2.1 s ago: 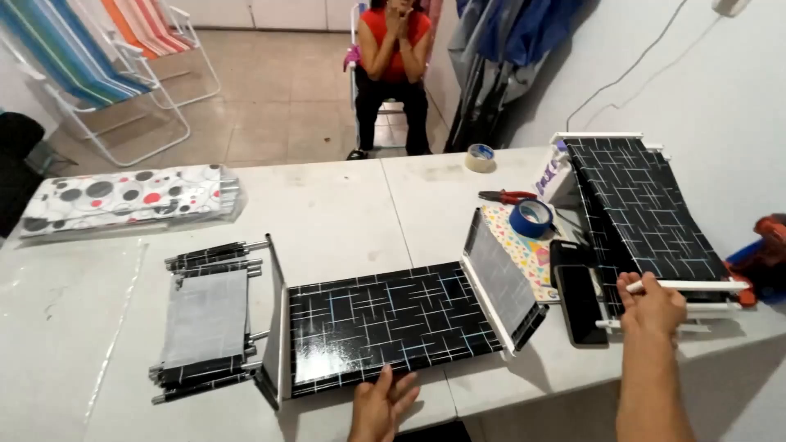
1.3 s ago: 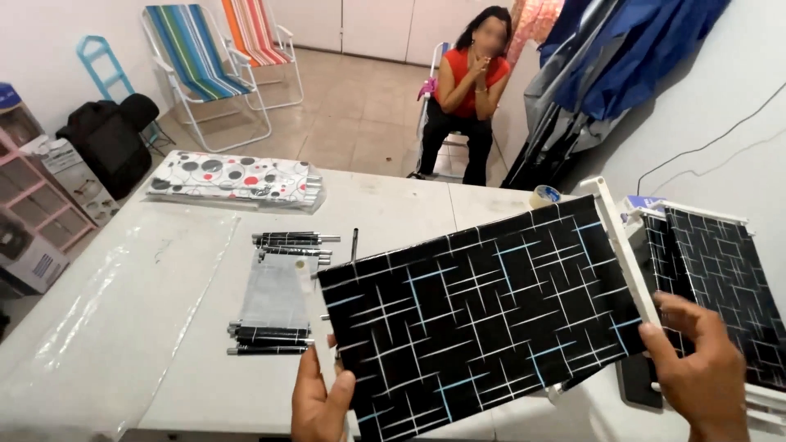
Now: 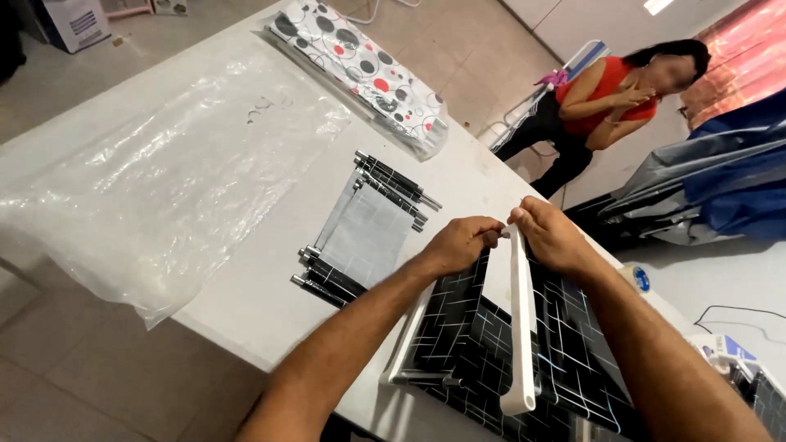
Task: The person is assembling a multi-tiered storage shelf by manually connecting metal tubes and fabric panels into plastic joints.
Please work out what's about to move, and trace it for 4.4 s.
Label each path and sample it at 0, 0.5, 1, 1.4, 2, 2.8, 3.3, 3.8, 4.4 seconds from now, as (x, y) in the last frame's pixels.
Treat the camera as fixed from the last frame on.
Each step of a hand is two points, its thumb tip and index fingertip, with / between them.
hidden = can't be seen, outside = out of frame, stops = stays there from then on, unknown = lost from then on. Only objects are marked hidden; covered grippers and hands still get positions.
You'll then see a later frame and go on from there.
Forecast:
black fabric shelf base with side panels: (489, 362) (485, 359) (467, 352) (461, 306) (452, 336) (444, 330) (511, 438) (530, 408) (514, 382)
black shelf panel with white plastic ends: (583, 362) (576, 355) (563, 360) (585, 352) (593, 377) (582, 372) (585, 378) (590, 377) (582, 357)
left hand: (491, 234)/(507, 235) (491, 232)/(501, 241) (488, 234)/(501, 234) (453, 363)/(461, 343) (475, 420)/(450, 395) (462, 401)/(443, 372) (420, 396)/(416, 360) (468, 323)/(458, 288) outside
right hand: (512, 205)/(518, 224) (507, 204)/(514, 224) (511, 208)/(508, 220) (478, 423)/(464, 358) (470, 400)/(465, 378) (462, 391)/(459, 375) (675, 421)/(712, 384) outside outside

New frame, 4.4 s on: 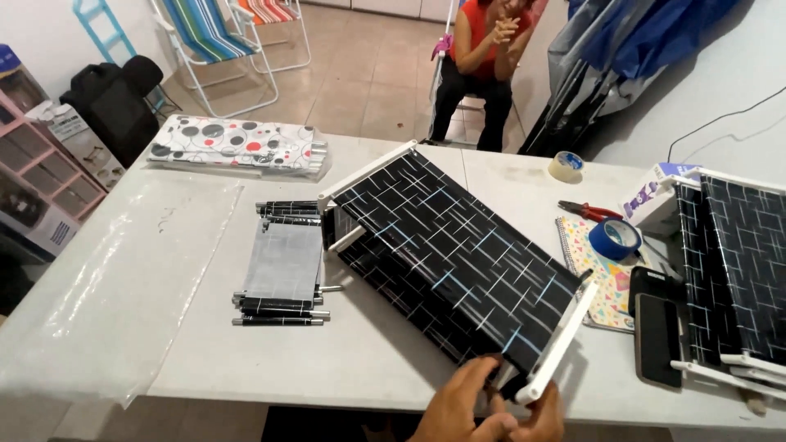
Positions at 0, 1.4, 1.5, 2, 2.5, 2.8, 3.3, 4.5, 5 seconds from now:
black fabric shelf base with side panels: (411, 301) (447, 358) (443, 350) (446, 343) (455, 343) (459, 344) (458, 343) (399, 270) (390, 268)
black shelf panel with white plastic ends: (457, 252) (452, 239) (452, 232) (451, 223) (458, 223) (462, 224) (468, 225) (453, 228) (448, 226)
left hand: (511, 411)/(494, 357) (398, 336)/(396, 338) (388, 320)/(380, 315) (381, 311)/(382, 306) (394, 319)/(395, 325) (394, 324)/(386, 286) (392, 322)/(398, 296) (397, 320)/(400, 309) (390, 319)/(397, 317)
right hand: (499, 392)/(519, 400) (518, 367)/(538, 336) (520, 361)/(531, 339) (525, 346)/(534, 324) (543, 344)/(551, 323) (549, 344)/(555, 322) (561, 341)/(566, 318) (397, 317)/(382, 304) (408, 316)/(388, 313)

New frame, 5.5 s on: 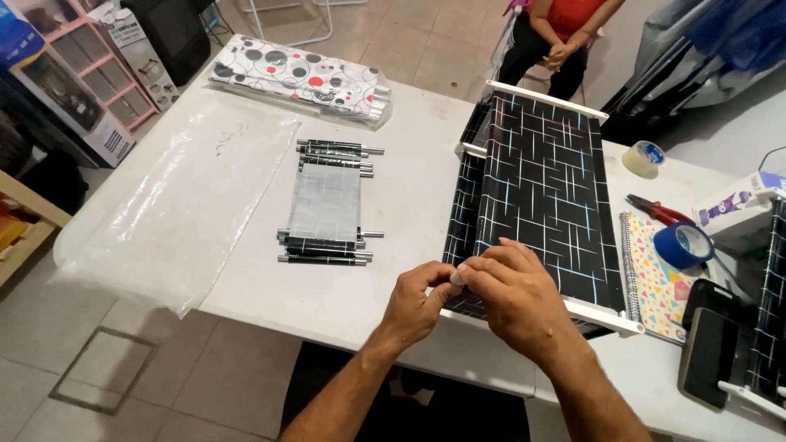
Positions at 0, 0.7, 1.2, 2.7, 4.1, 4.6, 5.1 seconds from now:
black fabric shelf base with side panels: (473, 227) (469, 277) (455, 264) (454, 264) (439, 267) (495, 291) (494, 295)
black shelf panel with white plastic ends: (547, 194) (515, 175) (518, 172) (518, 172) (548, 213) (540, 224) (527, 219)
left hand: (458, 281)/(462, 279) (424, 264)/(415, 251) (543, 313)/(533, 307) (545, 307)/(532, 312) (498, 341)/(483, 352) (383, 227)/(392, 233) (383, 227)/(387, 207)
right hand: (476, 282)/(458, 277) (594, 317)/(602, 291) (553, 302)/(555, 289) (557, 296)/(558, 289) (581, 332)/(608, 311) (701, 339)/(688, 322) (674, 334)/(673, 310)

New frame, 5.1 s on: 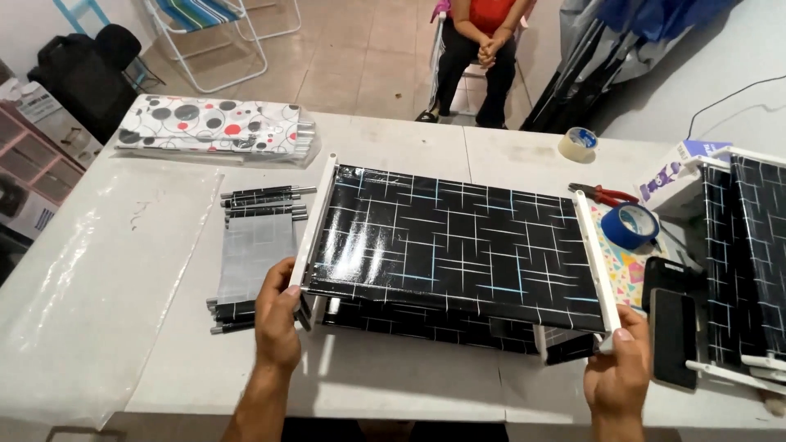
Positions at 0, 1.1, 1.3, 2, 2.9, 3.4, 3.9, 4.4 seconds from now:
black fabric shelf base with side panels: (436, 327) (429, 331) (429, 331) (429, 331) (442, 316) (437, 317) (410, 315) (430, 366)
black shelf panel with white plastic ends: (452, 243) (455, 250) (455, 250) (455, 250) (471, 237) (454, 225) (456, 217) (425, 269)
small black and gray fabric side panel with tubes: (255, 255) (255, 255) (255, 255) (255, 255) (255, 255) (248, 264) (247, 258) (290, 243)
left hand: (294, 287)/(303, 260) (373, 211)/(339, 161) (374, 215)/(337, 164) (360, 223)/(333, 163) (272, 308)/(274, 293) (266, 314)/(262, 297) (235, 307)/(246, 299) (231, 174)/(229, 158)
right hand: (618, 335)/(614, 307) (557, 234)/(583, 202) (556, 235)/(580, 204) (562, 265)/(587, 234) (610, 298)/(621, 277) (458, 338)/(459, 326) (456, 355)/(456, 355) (563, 350)/(581, 328)

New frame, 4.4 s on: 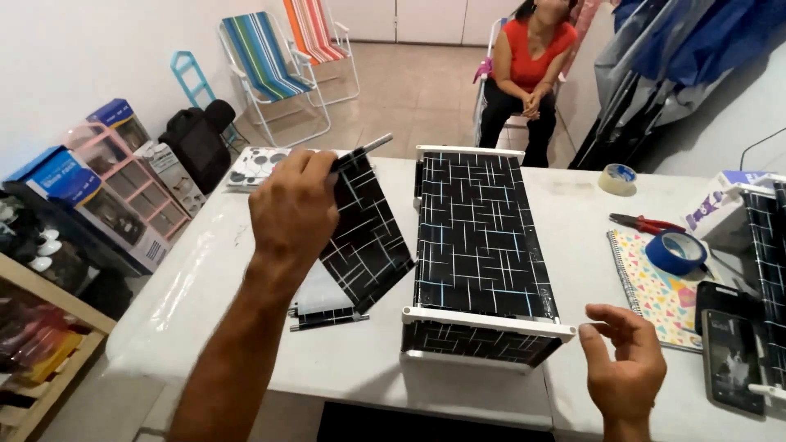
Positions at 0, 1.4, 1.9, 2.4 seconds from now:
small black and gray fabric side panel with tubes: (362, 231) (494, 288) stops
left hand: (332, 174)/(332, 163) (398, 286)/(405, 213) (399, 283)/(402, 219) (403, 286)/(401, 235)
right hand: (586, 325)/(602, 307) (602, 295)/(637, 246) (603, 293)/(637, 251) (608, 293)/(642, 262)

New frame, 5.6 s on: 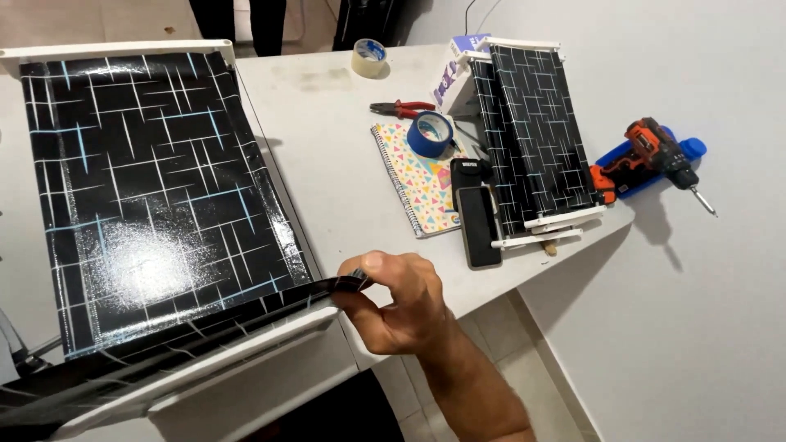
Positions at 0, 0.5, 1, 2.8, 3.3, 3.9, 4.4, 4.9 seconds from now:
black fabric shelf base with side panels: (209, 374) (209, 374) (209, 374) (191, 304) (258, 315) (264, 338) stops
black shelf panel with white plastic ends: (154, 190) (154, 190) (154, 190) (186, 175) (228, 197) (233, 190) (230, 190) (219, 197)
small black and gray fabric side panel with tubes: (184, 350) (230, 319) (257, 293) (342, 87) (320, 37) (167, 2) (167, 4) outside
right hand: (334, 292)/(363, 257) (356, 284)/(393, 247) (362, 265)/(401, 200) outside unknown

